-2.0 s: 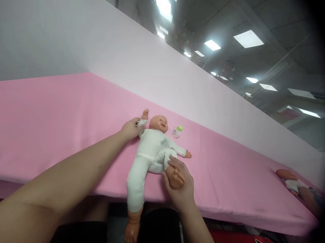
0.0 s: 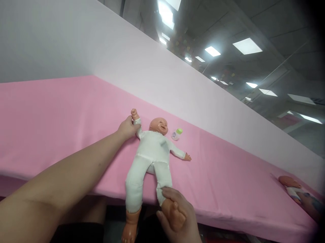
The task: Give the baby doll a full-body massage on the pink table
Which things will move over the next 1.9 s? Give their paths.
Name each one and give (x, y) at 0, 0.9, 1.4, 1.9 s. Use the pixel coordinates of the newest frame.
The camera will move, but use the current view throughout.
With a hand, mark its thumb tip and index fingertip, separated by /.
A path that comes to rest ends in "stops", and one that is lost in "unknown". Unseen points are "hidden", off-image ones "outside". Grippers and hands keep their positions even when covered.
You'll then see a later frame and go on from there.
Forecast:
baby doll in white outfit: (153, 151) (153, 149) (154, 147) (149, 146)
left hand: (139, 125)/(135, 122) (137, 124)/(134, 118) (154, 137)/(151, 126) (152, 136)/(149, 124)
right hand: (161, 212)/(163, 193) (172, 189)/(170, 180) (164, 135)/(158, 138) (159, 135)/(159, 139)

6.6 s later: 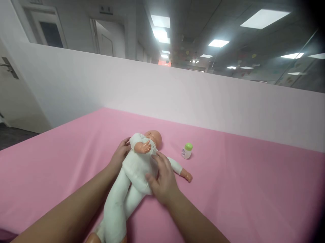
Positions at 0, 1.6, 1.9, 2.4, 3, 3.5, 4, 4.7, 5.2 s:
baby doll in white outfit: (139, 166) (149, 158) (150, 157) (149, 156) (151, 155) (151, 157) (151, 164) (150, 167) (151, 167)
right hand: (150, 169)/(154, 154) (148, 181)/(151, 155) (153, 183)/(152, 155) (151, 176)/(155, 157) (153, 170)/(154, 175) (157, 167)/(156, 164) (156, 173)/(153, 176) (157, 169)/(153, 168) (156, 167)/(157, 155)

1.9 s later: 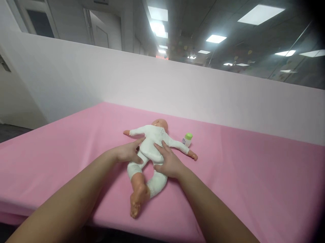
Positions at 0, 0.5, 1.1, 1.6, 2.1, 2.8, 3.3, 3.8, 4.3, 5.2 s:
baby doll in white outfit: (153, 145) (152, 144) (154, 143) (154, 145) (154, 150) (154, 154) stops
left hand: (143, 163)/(149, 138) (145, 156)/(145, 136) (153, 157)/(148, 161) (152, 150)/(150, 152) (154, 155)/(148, 159) (154, 153)/(156, 153) (154, 155)/(158, 144) (153, 156)/(156, 140) (154, 157)/(155, 140) (154, 153)/(154, 136)
right hand: (156, 168)/(155, 143) (155, 162)/(157, 145) (157, 156)/(157, 161) (160, 153)/(159, 151) (160, 158)/(156, 161) (160, 155)/(156, 155) (159, 153)/(159, 143) (162, 151)/(161, 143) (159, 153)/(159, 143) (157, 152)/(159, 138)

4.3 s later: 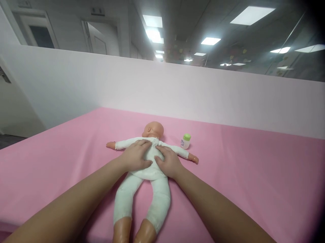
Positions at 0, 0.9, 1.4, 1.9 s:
left hand: (151, 161)/(152, 143) (151, 157)/(151, 138) (140, 142)/(136, 149) (145, 144)/(141, 149)
right hand: (156, 156)/(156, 146) (155, 156)/(157, 141) (158, 154)/(161, 143) (157, 153)/(160, 141)

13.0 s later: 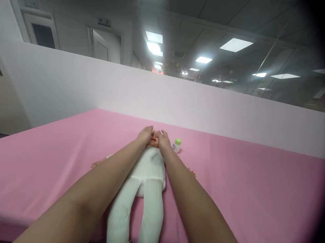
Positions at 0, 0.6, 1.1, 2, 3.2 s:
left hand: (153, 126)/(155, 131) (153, 134)/(152, 130) (150, 134)/(151, 130) stops

